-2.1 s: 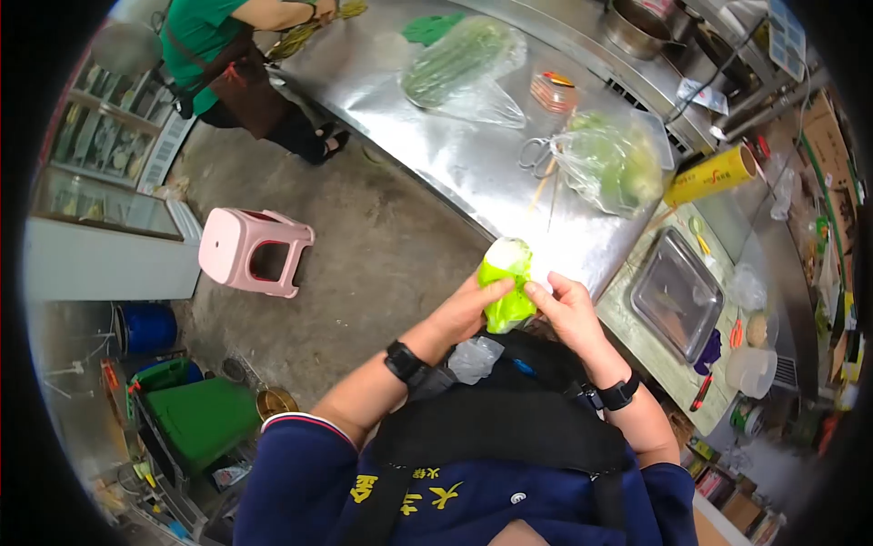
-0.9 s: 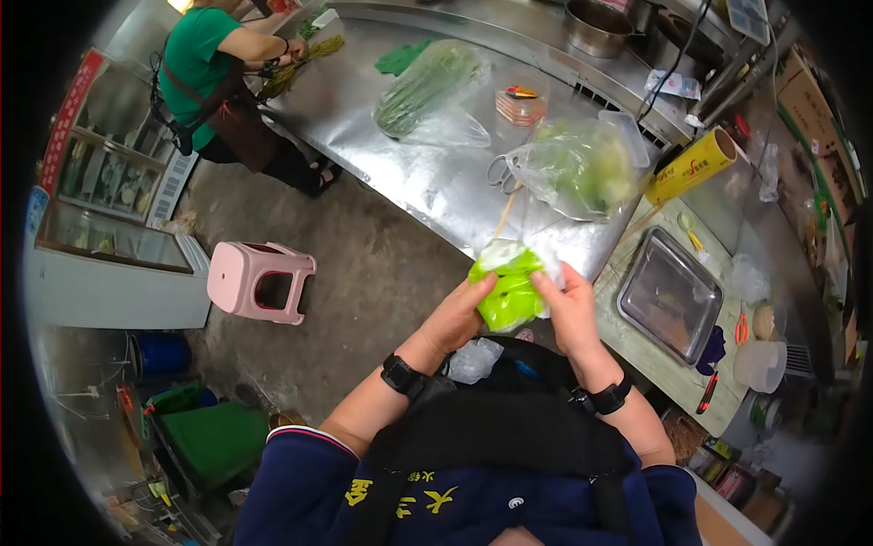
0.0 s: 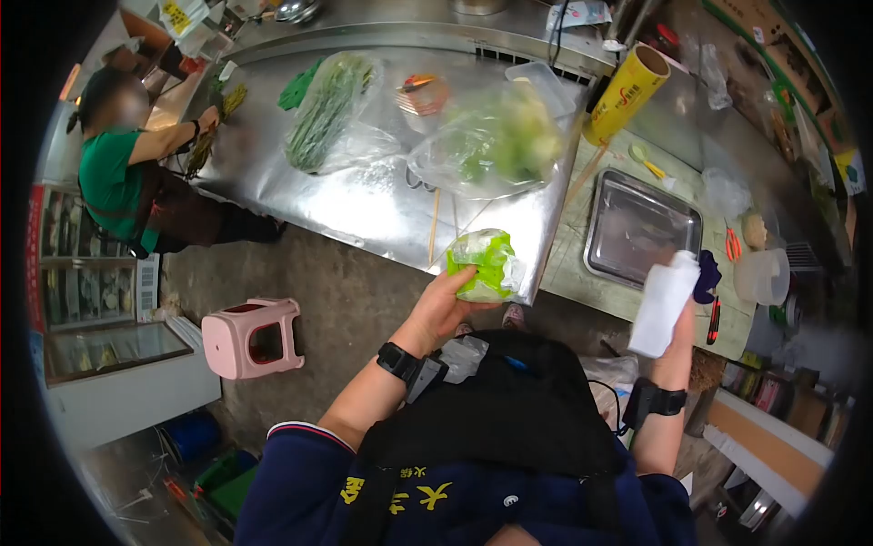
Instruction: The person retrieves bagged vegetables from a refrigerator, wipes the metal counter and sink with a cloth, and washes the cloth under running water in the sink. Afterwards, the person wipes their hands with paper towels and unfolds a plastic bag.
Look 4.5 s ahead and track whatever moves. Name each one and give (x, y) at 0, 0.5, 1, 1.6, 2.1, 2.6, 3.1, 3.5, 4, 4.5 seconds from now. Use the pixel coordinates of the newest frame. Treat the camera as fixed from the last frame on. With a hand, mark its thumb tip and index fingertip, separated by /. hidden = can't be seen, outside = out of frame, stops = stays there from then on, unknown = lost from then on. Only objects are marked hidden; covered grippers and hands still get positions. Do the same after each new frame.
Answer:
green tissue packet: (482, 265) (485, 263) (492, 219) (492, 219) hidden hidden hidden hidden hidden hidden
white paper towel: (663, 304) (593, 281) (548, 303) (330, 476) outside (273, 544) (255, 533) (242, 525) (250, 522) (247, 517)
left hand: (471, 263)/(486, 255) (474, 260)/(479, 252) (464, 272)/(455, 265) (314, 475)/(307, 455) outside/(315, 545) (270, 545)/(272, 544) (254, 535)/(257, 534) (240, 527)/(244, 525) (251, 525)/(254, 524) (250, 519)/(254, 519)
right hand: (675, 276)/(655, 261) (639, 268)/(625, 257) (557, 263)/(553, 255) (310, 466)/(303, 454) (277, 518)/(278, 515) (203, 512)/(206, 511) (172, 539)/(179, 542) (176, 542)/(181, 543) (179, 537)/(184, 537) (183, 535)/(187, 536)

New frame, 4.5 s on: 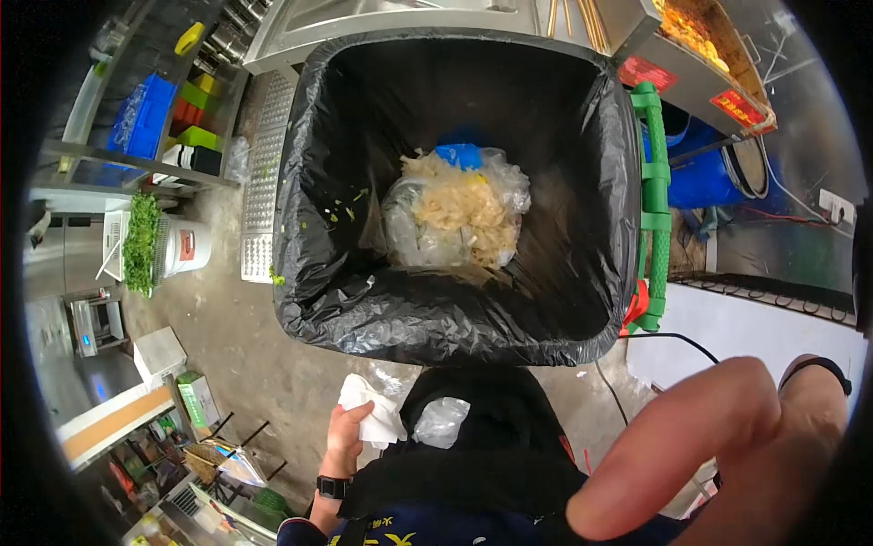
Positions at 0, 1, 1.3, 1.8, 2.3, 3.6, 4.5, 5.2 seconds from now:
white paper towel: (372, 412) (432, 506) hidden hidden hidden hidden hidden outside
left hand: (368, 399)/(368, 388) (441, 534)/(423, 492) unknown
right hand: outside (494, 503)/(480, 465) unknown

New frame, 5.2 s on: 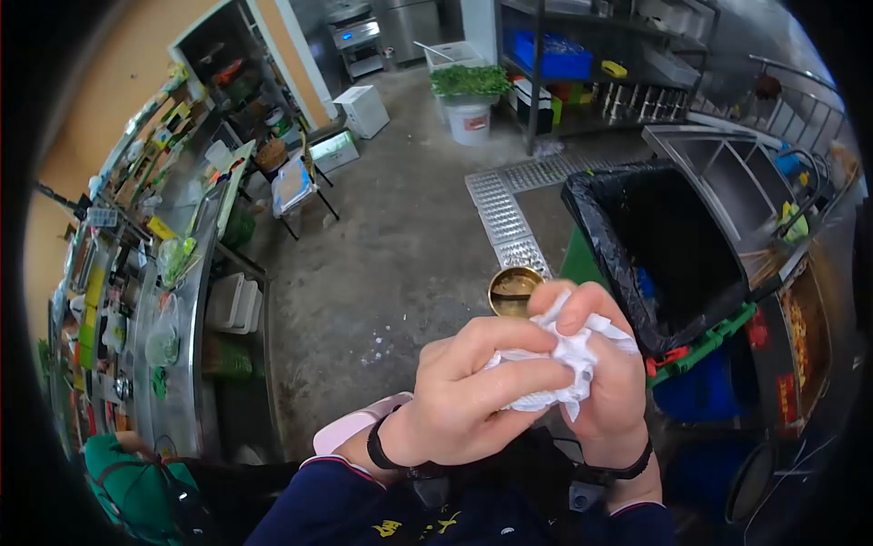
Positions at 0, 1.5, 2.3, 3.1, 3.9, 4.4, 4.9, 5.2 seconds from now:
white paper towel: (562, 358) (623, 345) (557, 396) (361, 327) (245, 287) (167, 369) stops
clear empty plastic bag: (473, 421) (473, 421) (466, 458) (303, 416) (260, 375) (224, 365) (195, 359) (200, 346)
left hand: (540, 388)/(562, 368) (467, 352)/(475, 340) (453, 460)/(454, 437) (234, 434)/(233, 425) (193, 364)/(194, 366) (170, 373)/(171, 373) (145, 364)/(149, 362) (156, 343)/(159, 355)
right hand: (576, 343)/(566, 323) (606, 338)/(614, 317) (554, 396)/(543, 387) (338, 331)/(330, 329) (215, 278)/(217, 281) (143, 341)/(148, 347) (158, 343)/(159, 348) (150, 333)/(151, 337)

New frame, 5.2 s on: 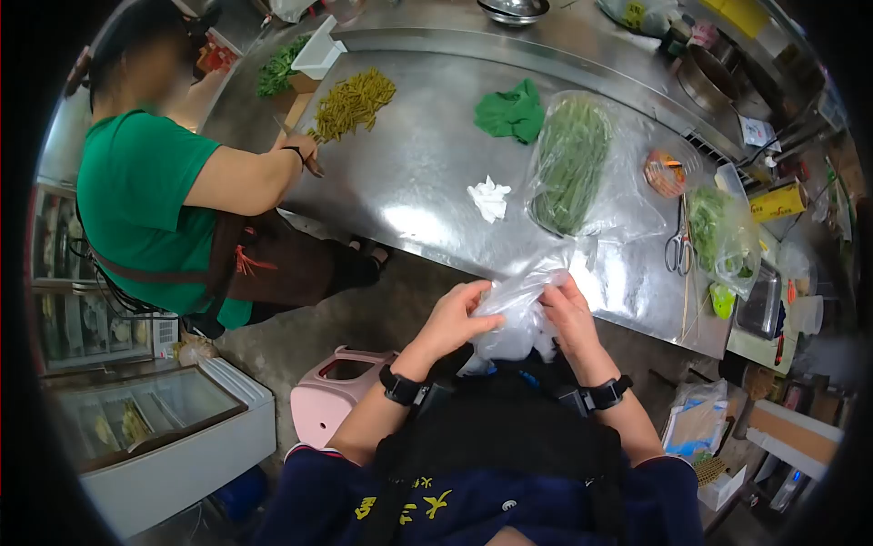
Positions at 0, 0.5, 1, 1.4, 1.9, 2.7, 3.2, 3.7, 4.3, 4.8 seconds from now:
clear empty plastic bag: (518, 313) (542, 286) (614, 220) (609, 258) (591, 246) (614, 267) (607, 296) (632, 293) (595, 285) (590, 314)
left hand: (500, 313)/(486, 280) (516, 250)/(522, 253) (478, 215)/(516, 216) (595, 233)/(597, 221) (488, 203)/(490, 203) (483, 243)/(482, 199) (472, 201)/(497, 196) (476, 278)/(484, 239) (448, 243)/(455, 220) (456, 231)/(453, 239)
right hand: (545, 284)/(539, 271) (578, 287)/(569, 267) (672, 298)/(671, 291) (696, 338)/(683, 317) (697, 304)/(702, 274) (717, 316)/(726, 297) (740, 275)/(742, 271) (766, 285)/(749, 266) (702, 325)/(697, 300) (717, 346)/(711, 336)

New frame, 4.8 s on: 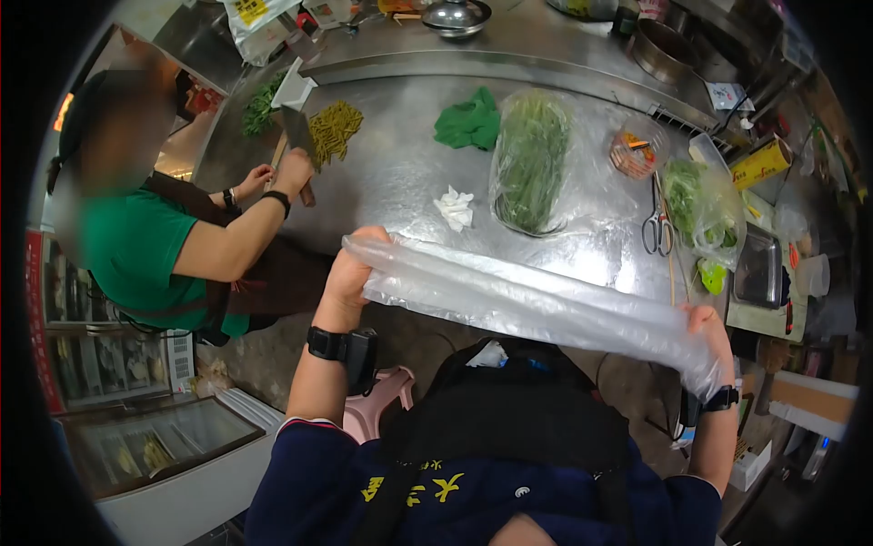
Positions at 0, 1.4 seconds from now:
clear empty plastic bag: (529, 303) (504, 313)
left hand: (387, 241)/(386, 249) (477, 298)/(494, 289)
right hand: (695, 323)/(687, 313) (566, 291)/(582, 237)

